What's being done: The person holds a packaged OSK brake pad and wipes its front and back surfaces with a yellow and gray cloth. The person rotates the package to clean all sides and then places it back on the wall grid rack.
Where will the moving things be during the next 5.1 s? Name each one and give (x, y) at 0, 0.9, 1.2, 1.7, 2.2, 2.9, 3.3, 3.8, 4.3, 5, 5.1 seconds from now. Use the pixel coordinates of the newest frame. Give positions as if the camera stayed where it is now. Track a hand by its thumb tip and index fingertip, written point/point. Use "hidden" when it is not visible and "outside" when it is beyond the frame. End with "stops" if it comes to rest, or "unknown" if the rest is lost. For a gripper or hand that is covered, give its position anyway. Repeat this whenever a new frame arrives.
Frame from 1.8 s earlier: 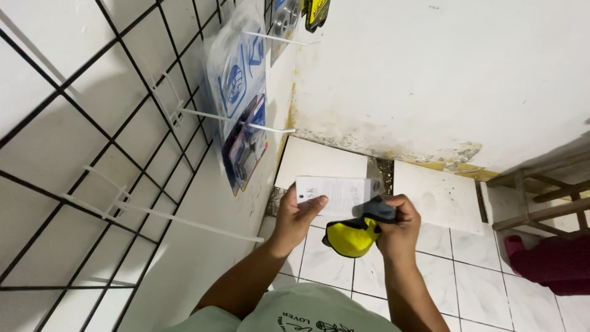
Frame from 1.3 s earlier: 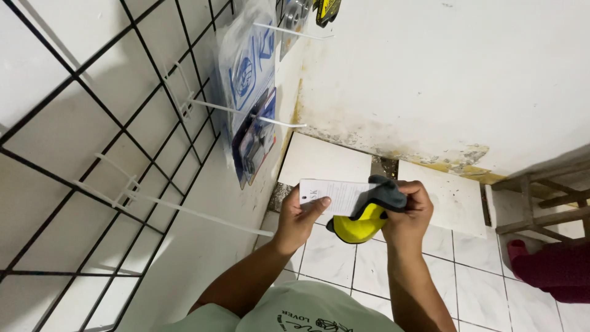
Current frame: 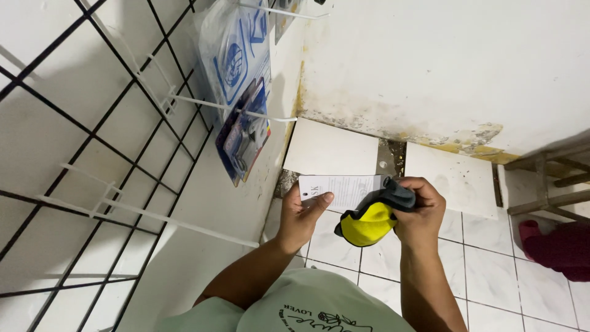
OSK brake pad package: (342, 194) (342, 192) (345, 196) (340, 192) (345, 193) (347, 191) (345, 186) (355, 183) (354, 190) (356, 171) (354, 167)
yellow and gray cloth: (374, 215) (373, 221) (381, 212) (373, 223) (375, 219) (373, 206) (367, 213) (369, 217) (371, 203) (376, 198) (374, 198)
left hand: (331, 196)/(325, 186) (330, 197)/(323, 188) (332, 203)/(325, 193) (326, 198)/(318, 187) (331, 202)/(324, 194) (341, 204)/(336, 190) (330, 195)/(325, 185) (342, 191)/(335, 179) (344, 206)/(341, 188) (335, 181)/(342, 158) (332, 177)/(336, 155)
right hand: (386, 201)/(399, 192) (387, 198)/(401, 188) (393, 206)/(403, 192) (383, 196)/(396, 186) (388, 196)/(398, 187) (385, 181)/(396, 179) (379, 186)/(389, 177) (384, 191)/(397, 182) (397, 177)/(398, 164) (400, 175)/(403, 159) (397, 176)/(401, 158)

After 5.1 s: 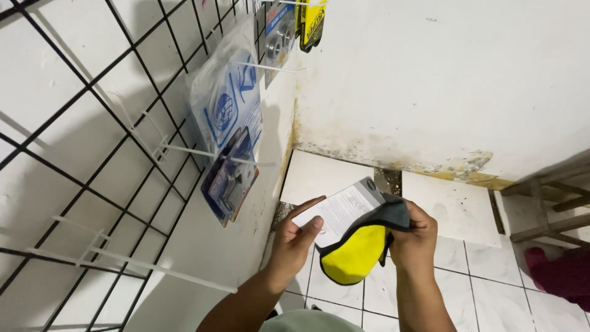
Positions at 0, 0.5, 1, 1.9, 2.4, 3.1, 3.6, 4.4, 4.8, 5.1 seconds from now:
OSK brake pad package: (341, 212) (353, 202) (362, 174) (366, 175) (367, 189) (370, 192) (365, 192) (373, 203) (372, 203) (362, 196)
yellow and gray cloth: (365, 241) (374, 222) (380, 203) (374, 221) (380, 223) (367, 231) (357, 245) (372, 235) (372, 233) (360, 244)
left hand: (320, 224)/(324, 200) (333, 220)/(332, 193) (342, 189)/(335, 166) (352, 190)/(348, 163) (361, 208)/(358, 178) (358, 213)/(356, 181) (351, 206)/(346, 174) (357, 230)/(358, 198) (355, 230)/(356, 198) (348, 213)/(346, 180)
right hand: (386, 217)/(388, 200) (371, 224)/(399, 182) (374, 191)/(394, 176) (389, 189)/(391, 182) (385, 188)/(400, 180) (375, 208)/(392, 192) (363, 221)/(372, 207) (381, 212)/(391, 197) (387, 209)/(394, 202) (367, 222)/(376, 204)

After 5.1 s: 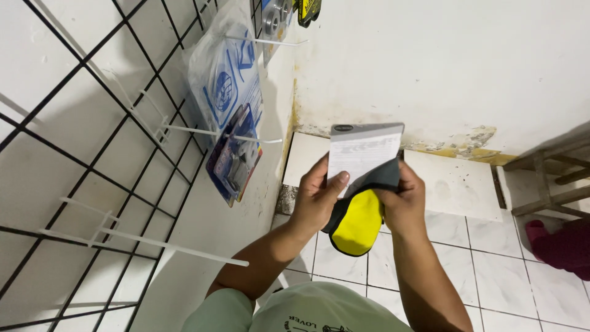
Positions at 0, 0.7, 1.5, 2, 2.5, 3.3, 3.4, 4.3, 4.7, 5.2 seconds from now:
OSK brake pad package: (363, 159) (363, 154) (371, 174) (366, 161) (373, 162) (380, 151) (379, 157) (369, 155) (356, 139) (359, 144)
yellow and gray cloth: (362, 208) (387, 195) (389, 194) (383, 182) (388, 186) (384, 187) (384, 185) (364, 190) (359, 192) (357, 201)
left hand: (350, 175)/(347, 144) (351, 171)/(344, 151) (353, 183)/(351, 159) (339, 172)/(340, 141) (333, 178)/(351, 148) (318, 183)/(353, 144) (324, 183)/(354, 145) (301, 174)/(343, 141) (294, 162)/(325, 129) (312, 168)/(330, 139)
right hand: (369, 187)/(378, 168) (395, 171)/(404, 158) (410, 159)/(414, 158) (396, 195)/(402, 150) (376, 191)/(379, 151) (344, 215)/(338, 178) (358, 207)/(350, 168) (349, 214)/(337, 178) (352, 211)/(339, 180) (352, 204)/(347, 168)

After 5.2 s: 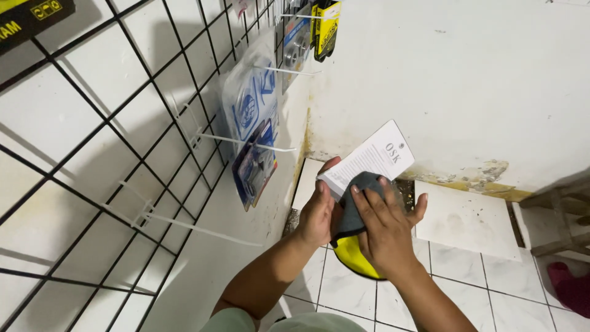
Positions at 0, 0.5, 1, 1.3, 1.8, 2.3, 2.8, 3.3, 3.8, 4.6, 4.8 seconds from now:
OSK brake pad package: (367, 165) (372, 171) (373, 169) (372, 170) (353, 158) (371, 170) (354, 154) (373, 167) (355, 155) (364, 165) (365, 166)
yellow and gray cloth: (365, 219) (362, 216) (360, 216) (356, 218) (348, 222) (350, 224) (344, 218) (357, 222) (350, 210) (354, 199) (355, 198)
left hand: (323, 186)/(340, 161) (325, 191)/(345, 163) (309, 193)/(344, 163) (310, 193)/(345, 163) (290, 189)/(322, 150) (311, 194)/(344, 164) (315, 178)/(322, 148) (325, 189)/(348, 161) (311, 175)/(327, 148) (323, 184)/(342, 158) (326, 185)/(345, 161)
right hand: (360, 223)/(355, 188) (351, 224)/(346, 193) (353, 225)/(340, 193) (354, 224)/(341, 191) (357, 234)/(344, 202) (352, 222)/(337, 187) (353, 228)/(342, 198) (358, 210)/(342, 181) (365, 219)/(351, 191) (370, 207)/(354, 176) (374, 203)/(355, 168)

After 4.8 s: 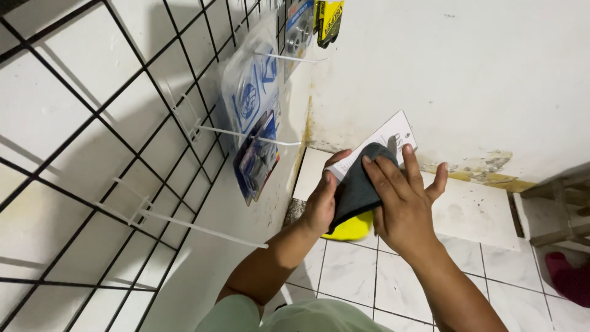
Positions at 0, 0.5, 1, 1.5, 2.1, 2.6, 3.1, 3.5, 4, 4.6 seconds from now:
OSK brake pad package: (372, 156) (370, 155) (384, 157) (396, 142) (386, 154) (383, 155) (387, 153) (386, 156) (387, 160) (375, 160)
yellow and gray cloth: (360, 189) (372, 186) (388, 189) (396, 235) (385, 191) (388, 179) (382, 174) stops
left hand: (331, 175)/(352, 150) (323, 173)/(343, 149) (353, 192)/(378, 170) (409, 222)/(416, 162) (367, 160)/(374, 131) (358, 152)/(375, 128) (332, 147)/(372, 131) (328, 149)/(376, 136) (330, 154)/(379, 149) (342, 160)/(359, 129)
right hand: (380, 195)/(363, 158) (388, 194)/(377, 159) (417, 160)/(433, 116) (417, 174)/(422, 162) (407, 163)/(407, 162) (386, 176)/(406, 137) (358, 190)/(357, 152) (351, 189)/(346, 149) (359, 175)/(352, 138) (377, 162)/(383, 117)

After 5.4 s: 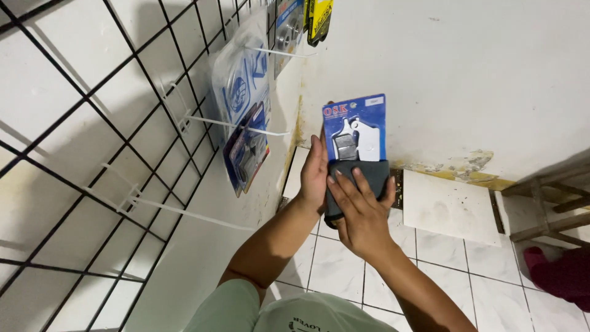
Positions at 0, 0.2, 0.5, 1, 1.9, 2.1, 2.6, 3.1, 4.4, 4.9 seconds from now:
OSK brake pad package: (356, 141) (359, 141) (354, 142) (366, 147) (362, 150) (366, 146) (352, 147) (342, 149) (318, 162) (305, 167)
yellow and gray cloth: (357, 191) (359, 189) (365, 198) (370, 199) (364, 195) (359, 179) (359, 178) (342, 190) (335, 191) (324, 181)
left hand: (313, 138)/(331, 115) (309, 138)/(332, 117) (320, 133)/(341, 113) (331, 148)/(349, 138) (332, 148)/(350, 130) (336, 146)/(356, 129) (339, 158)/(345, 129) (316, 159)/(323, 132) (320, 175)/(312, 159) (314, 181)/(308, 165)
right hand: (336, 211)/(326, 181) (338, 205)/(325, 176) (368, 213)/(350, 188) (364, 216)/(342, 196) (365, 191)/(358, 154) (363, 182)/(359, 147) (372, 152)/(377, 107) (360, 155)/(366, 124) (351, 149)/(342, 129) (332, 136)/(329, 145)

